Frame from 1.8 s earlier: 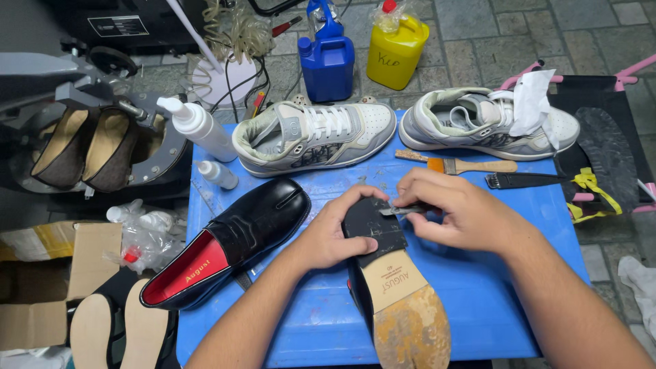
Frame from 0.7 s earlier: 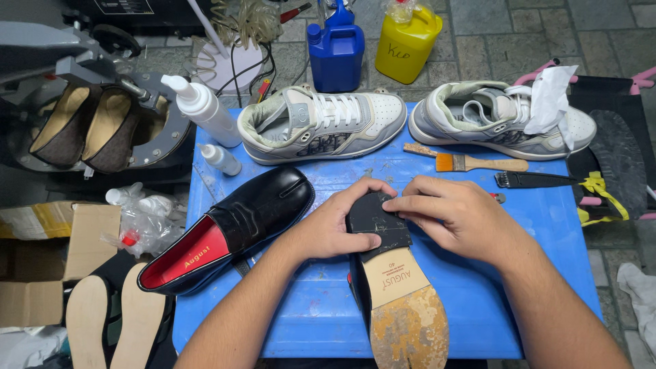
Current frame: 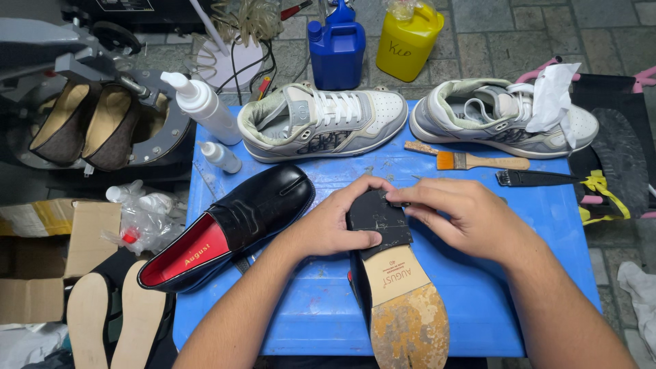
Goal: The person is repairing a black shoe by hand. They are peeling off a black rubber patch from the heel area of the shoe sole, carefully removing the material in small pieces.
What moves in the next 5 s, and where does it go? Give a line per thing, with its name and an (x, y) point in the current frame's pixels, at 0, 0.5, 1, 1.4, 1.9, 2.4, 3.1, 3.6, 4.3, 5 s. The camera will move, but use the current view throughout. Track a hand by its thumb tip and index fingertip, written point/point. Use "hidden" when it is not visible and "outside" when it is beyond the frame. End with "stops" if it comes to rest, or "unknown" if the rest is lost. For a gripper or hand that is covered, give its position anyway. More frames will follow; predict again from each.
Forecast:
left hand: (377, 243)/(391, 192) (378, 242)/(392, 191) (377, 242)/(388, 191) (377, 241)/(386, 181) (377, 217)/(379, 176) (369, 181)/(388, 188) (376, 188)/(395, 191) stops
right hand: (411, 218)/(393, 197) (408, 217)/(391, 202) (402, 210)/(390, 197) (409, 207)/(397, 196) (413, 200)/(404, 182) (406, 214)/(402, 199) (412, 213)/(401, 197) (414, 215)/(397, 195) (415, 220)/(398, 207) (417, 223)/(400, 210)

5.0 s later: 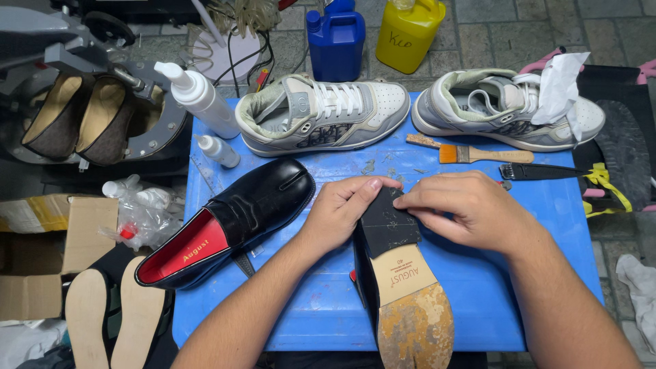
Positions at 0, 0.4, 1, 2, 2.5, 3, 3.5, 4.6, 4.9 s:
black loafer with worn tan sole: (401, 277) (401, 277) (401, 277) (402, 278) (401, 278) (401, 277) (401, 277) (416, 222) (417, 242)
utility knife with red end: (452, 195) (452, 193) (456, 193) (455, 194) (459, 196) (455, 195) (451, 193) (476, 175) (462, 187)
left hand: (377, 183)/(397, 187) (377, 185)/(396, 188) (377, 184)/(396, 187) (379, 185)/(396, 188) (380, 187)/(395, 186) (378, 186)/(395, 185) (378, 187)/(393, 186) (336, 166)/(344, 169) (345, 176)/(364, 189)
right hand: (418, 219)/(401, 206) (417, 214)/(403, 199) (419, 217)/(402, 201) (418, 217)/(404, 200) (426, 213)/(412, 196) (418, 218)/(400, 202) (416, 214)/(403, 196) (432, 171)/(433, 159) (418, 189)/(419, 174)

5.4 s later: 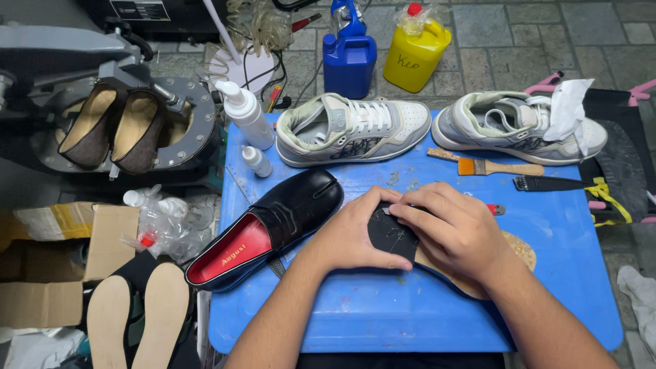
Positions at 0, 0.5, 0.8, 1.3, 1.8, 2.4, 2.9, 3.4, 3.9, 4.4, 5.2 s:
black loafer with worn tan sole: (447, 249) (445, 237) (448, 233) (450, 235) (444, 232) (447, 233) (447, 230) (445, 232) (447, 233) stops
utility knife with red end: (444, 210) (448, 208) (450, 207) (446, 209) (450, 210) (446, 208) (449, 210) (449, 214) (446, 208) (450, 200) (465, 191)
left hand: (409, 270)/(398, 203) (417, 254)/(395, 203) (420, 255)/(397, 204) (416, 260)/(400, 209) (411, 252)/(397, 206) (414, 252)/(397, 204) (414, 250)/(400, 206) (412, 249)/(397, 202) (412, 247)/(400, 202) (386, 224)/(387, 206) (387, 207)/(383, 199)
right hand: (411, 224)/(397, 206) (411, 227)/(396, 207) (410, 232)/(393, 210) (411, 223)/(401, 203) (410, 232)/(396, 210) (406, 230)/(393, 209) (414, 227)/(397, 202) (407, 232)/(391, 212) (410, 222)/(398, 205) (426, 190)/(436, 177) (443, 180)/(452, 168)

